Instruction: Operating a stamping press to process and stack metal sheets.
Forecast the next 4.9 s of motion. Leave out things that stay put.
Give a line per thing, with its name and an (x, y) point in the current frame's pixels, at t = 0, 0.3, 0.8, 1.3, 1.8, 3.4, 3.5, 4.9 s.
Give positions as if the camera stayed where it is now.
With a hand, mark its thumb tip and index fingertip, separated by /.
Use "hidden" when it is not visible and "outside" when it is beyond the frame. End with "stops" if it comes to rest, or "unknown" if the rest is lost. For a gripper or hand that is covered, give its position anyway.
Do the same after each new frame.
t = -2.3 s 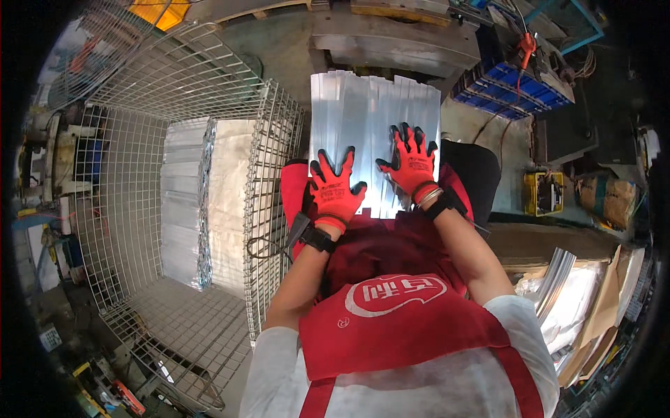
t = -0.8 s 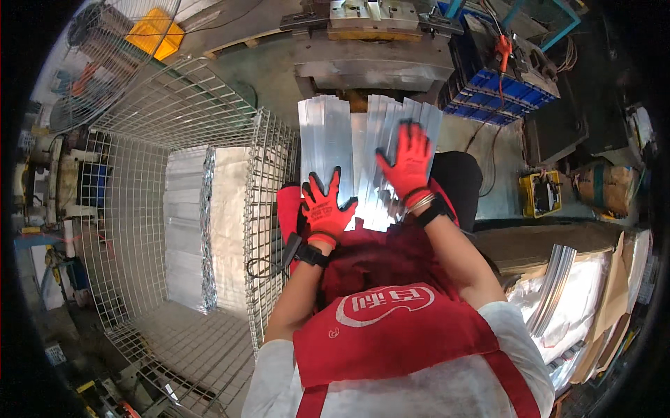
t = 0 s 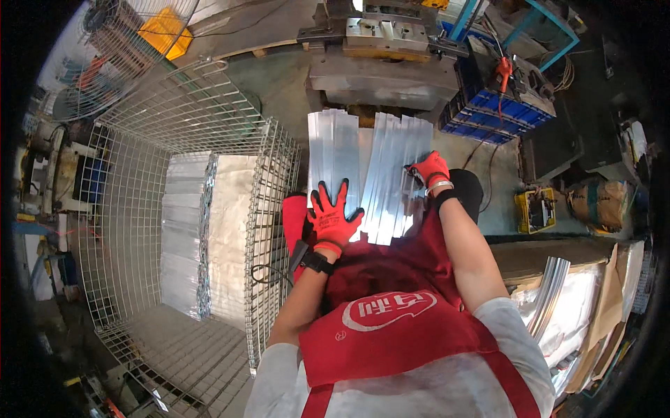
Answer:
long flat metal strip: hidden (421, 175) (418, 157) (398, 126) (392, 98) (389, 95) (389, 96) (404, 117)
stack of metal strips: (396, 176) (434, 163) stops
right hand: (408, 167)/(433, 151) (415, 158)/(437, 151) (425, 131)/(436, 134) (412, 117)/(403, 108) (397, 85)/(391, 85) (396, 96)/(389, 104) (396, 96)/(388, 103) (410, 120)/(417, 123)

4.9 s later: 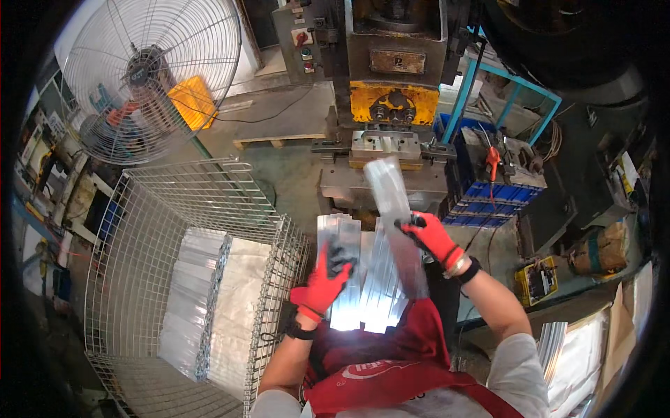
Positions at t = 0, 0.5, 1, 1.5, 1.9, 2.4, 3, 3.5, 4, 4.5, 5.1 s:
long flat metal strip: (397, 225) (388, 202) (387, 200) (387, 199) (386, 201) (387, 200) (390, 275) (344, 270) hidden hidden hidden
left hand: (351, 267)/(339, 243) (379, 250)/(387, 240) (387, 235)/(393, 243) (385, 234)/(391, 239) (386, 234)/(391, 239) (386, 234)/(392, 241) (372, 320)/(377, 312) (351, 315)/(345, 307) (325, 301)/(307, 293) (330, 317)/(331, 301) (321, 329)/(328, 305)
right hand: (401, 227)/(408, 229) (391, 181)/(388, 184) (392, 199)/(389, 209) (391, 200)/(386, 206) (389, 203)/(384, 207) (391, 202)/(385, 201) (394, 271)/(396, 276) (355, 279)/(358, 263) (345, 298)/(347, 280) (349, 292)/(349, 271) (341, 297)/(354, 267)

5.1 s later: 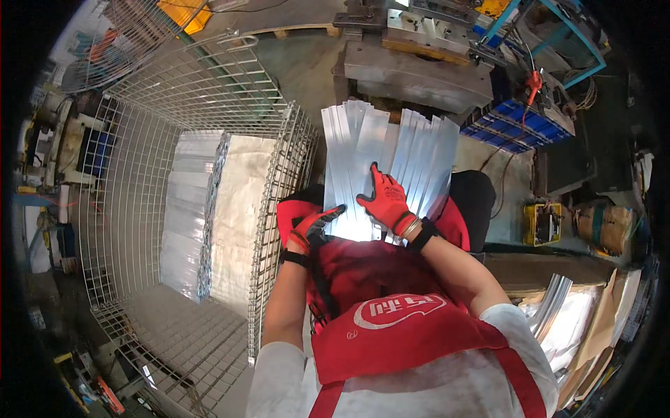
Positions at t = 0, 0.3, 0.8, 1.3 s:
left hand: (333, 237)/(342, 208) (339, 226)/(348, 214) (335, 221)/(341, 212) (342, 216)/(350, 212)
right hand: (360, 199)/(377, 165) (369, 190)/(386, 163) (347, 172)/(360, 139) (321, 153)/(337, 109)

